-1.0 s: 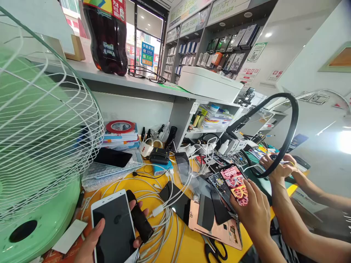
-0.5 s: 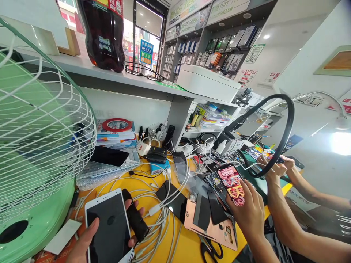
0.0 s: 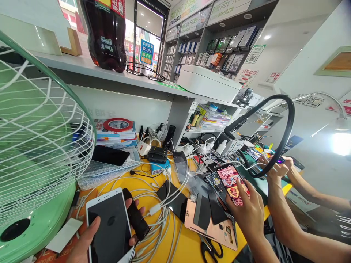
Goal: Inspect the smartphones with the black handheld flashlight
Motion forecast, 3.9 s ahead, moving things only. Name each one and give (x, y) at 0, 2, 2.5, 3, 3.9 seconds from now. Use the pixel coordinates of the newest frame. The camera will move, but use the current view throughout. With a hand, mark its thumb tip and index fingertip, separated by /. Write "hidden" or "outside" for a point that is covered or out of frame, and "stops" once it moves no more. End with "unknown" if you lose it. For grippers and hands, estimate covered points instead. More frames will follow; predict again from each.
white smartphone: (110, 227) (110, 229) (110, 232) (110, 234) (106, 235)
black smartphone with lit screen: (234, 186) (227, 191) stops
rose-gold casing with stacked dark panels: (209, 221) (209, 221) (198, 230) (188, 239) (187, 232)
left hand: (109, 215)/(118, 202) (123, 222)/(124, 195) (117, 216)/(114, 197) (113, 211)/(128, 200) (110, 213)/(122, 199)
right hand: (228, 192)/(237, 181) (219, 227)/(222, 207) unknown

